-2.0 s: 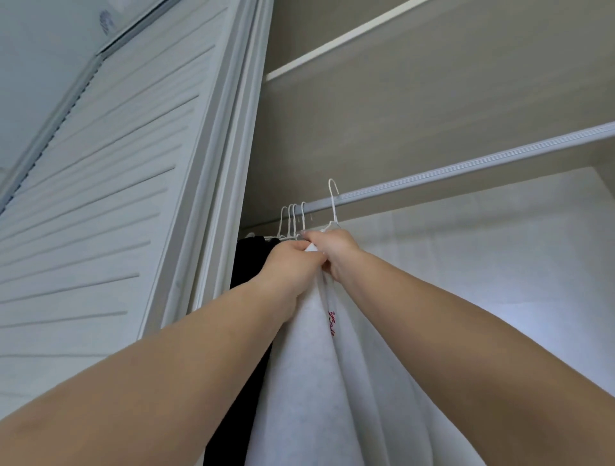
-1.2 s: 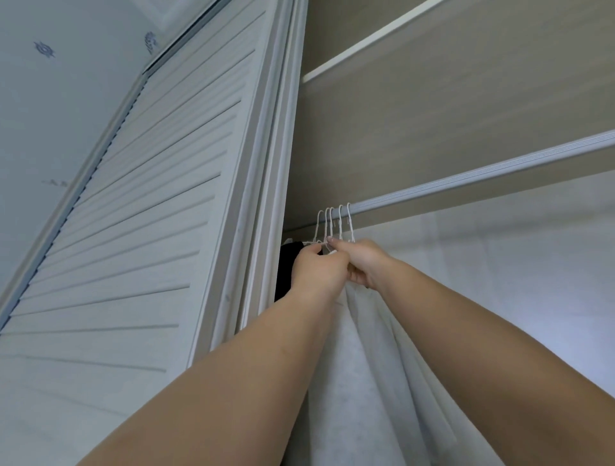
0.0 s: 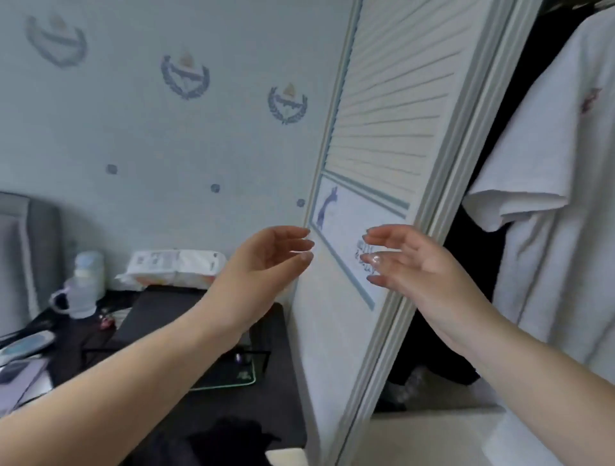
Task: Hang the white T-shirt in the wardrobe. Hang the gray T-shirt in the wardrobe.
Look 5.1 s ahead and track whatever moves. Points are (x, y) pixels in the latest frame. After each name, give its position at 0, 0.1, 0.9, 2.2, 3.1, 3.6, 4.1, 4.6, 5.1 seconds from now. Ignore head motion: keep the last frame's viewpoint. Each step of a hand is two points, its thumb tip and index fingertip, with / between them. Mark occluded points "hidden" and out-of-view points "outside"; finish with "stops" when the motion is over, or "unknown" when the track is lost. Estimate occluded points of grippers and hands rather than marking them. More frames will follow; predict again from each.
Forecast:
left hand: (309, 258)/(310, 235) (230, 293)/(232, 270) unknown
right hand: (367, 259)/(365, 237) (295, 286)/(291, 265) unknown

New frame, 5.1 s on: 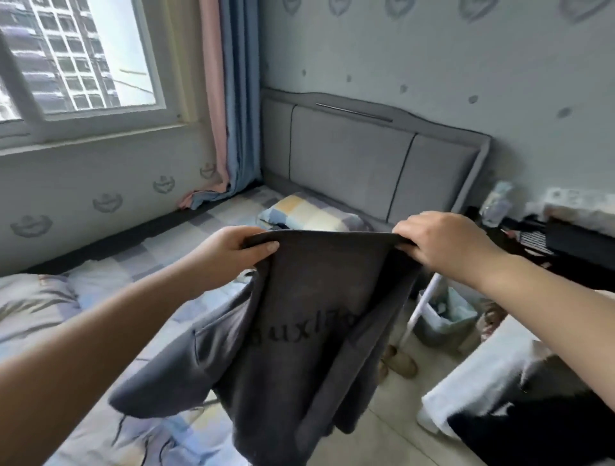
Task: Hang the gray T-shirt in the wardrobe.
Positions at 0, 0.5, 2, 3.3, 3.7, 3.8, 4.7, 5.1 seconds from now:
gray printed T-shirt: (298, 341) (587, 368) hidden hidden hidden hidden hidden hidden
left hand: (279, 245)/(278, 254) (530, 226)/(537, 240) unknown
right hand: (399, 250)/(401, 241) outside unknown

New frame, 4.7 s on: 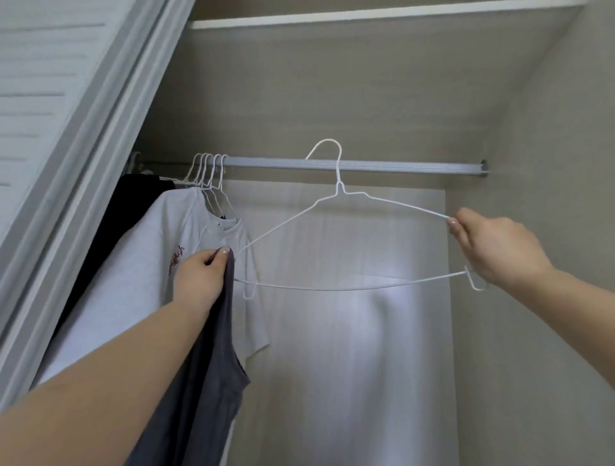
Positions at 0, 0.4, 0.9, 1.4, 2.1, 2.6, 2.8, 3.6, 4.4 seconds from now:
gray printed T-shirt: (200, 384) (169, 402) (205, 405) (204, 445) outside outside outside outside outside
white wire hanger: (342, 211) (328, 214) (273, 256) (285, 260) (274, 261) (249, 290) (246, 296) (273, 343) (309, 307)
left hand: (223, 245)/(229, 262) (217, 244)/(220, 263) (258, 240)/(259, 253) (278, 249)/(268, 261) (266, 256)/(251, 273) (238, 288)/(234, 281) (238, 292)/(231, 287) (279, 333)/(275, 322) (269, 330)/(228, 350)
right hand: (447, 219)/(466, 232) (440, 223)/(452, 237) (382, 256)/(400, 267) (315, 370)/(312, 363) (261, 455)/(260, 443) outside (355, 437)/(390, 443) (379, 377)/(375, 395) (375, 339)/(386, 361)

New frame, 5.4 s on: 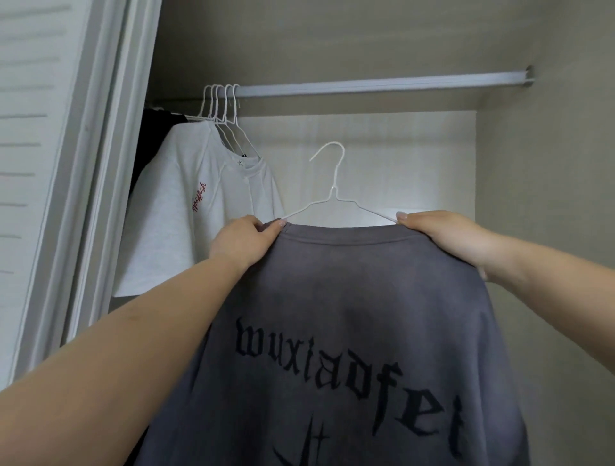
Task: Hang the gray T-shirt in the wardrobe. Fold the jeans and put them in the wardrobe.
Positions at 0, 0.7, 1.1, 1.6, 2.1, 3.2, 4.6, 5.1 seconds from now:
gray printed T-shirt: (346, 356) (273, 286) (264, 234) (244, 219) (238, 223) (259, 274) hidden hidden
white wire hanger: (334, 199) (298, 148) (273, 120) (253, 114) (243, 122) (268, 135) hidden hidden
left hand: (282, 217)/(265, 235) (286, 168)/(298, 165) (251, 160)/(259, 144) (221, 144)/(223, 128) (221, 148)/(212, 130) (21, 310)/(29, 258) unknown
right hand: (395, 216)/(393, 238) (275, 159)/(277, 170) (246, 130)/(251, 140) (221, 111)/(226, 125) (221, 120)/(218, 136) (115, 266)/(99, 218) unknown

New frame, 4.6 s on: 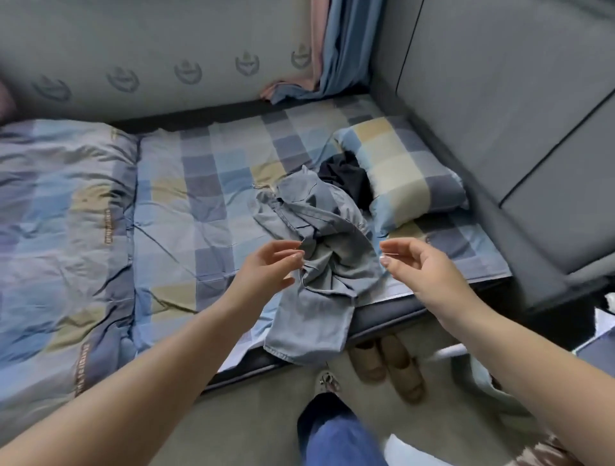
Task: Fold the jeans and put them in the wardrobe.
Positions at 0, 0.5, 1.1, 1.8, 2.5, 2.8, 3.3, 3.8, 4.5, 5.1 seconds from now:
light blue-gray jeans: (325, 274) (325, 274) (318, 252) (312, 236) (283, 229) (273, 224) (261, 165) (218, 54) outside (127, 230)
left hand: (300, 254)/(302, 246) (287, 202)/(287, 199) (292, 219)/(288, 220) (295, 201)/(297, 199) (264, 168)/(246, 173) (230, 152)/(214, 157) (155, 75)/(163, 81) outside outside outside
right hand: (378, 258)/(378, 244) (328, 193)/(329, 190) (298, 213)/(301, 203) (291, 184)/(301, 181) (271, 179)/(259, 163) (244, 159)/(230, 129) (234, 20)/(235, 18) outside unknown

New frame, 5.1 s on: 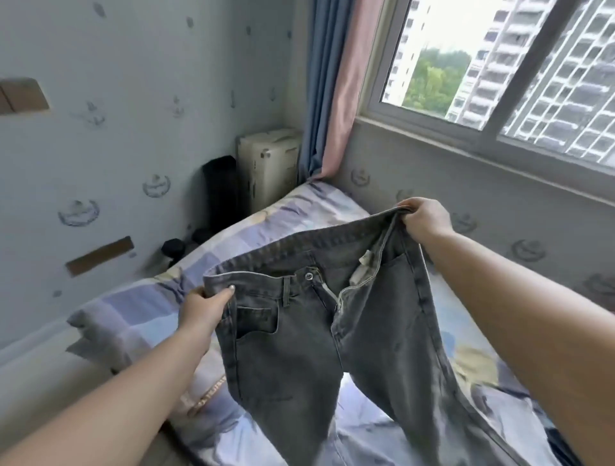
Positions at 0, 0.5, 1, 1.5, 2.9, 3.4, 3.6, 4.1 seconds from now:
light blue-gray jeans: (341, 351) (261, 366) (252, 380) (269, 373) (269, 373) (312, 410) (324, 412) (354, 413)
left hand: (233, 282)/(227, 289) (158, 279)/(154, 285) (153, 305)/(146, 305) (190, 318)/(196, 317) (347, 432)/(351, 431) outside outside (430, 463)/(433, 460)
right hand: (409, 218)/(393, 208) (269, 246)/(264, 243) (235, 273)/(240, 262) (213, 327)/(214, 319) outside outside outside outside

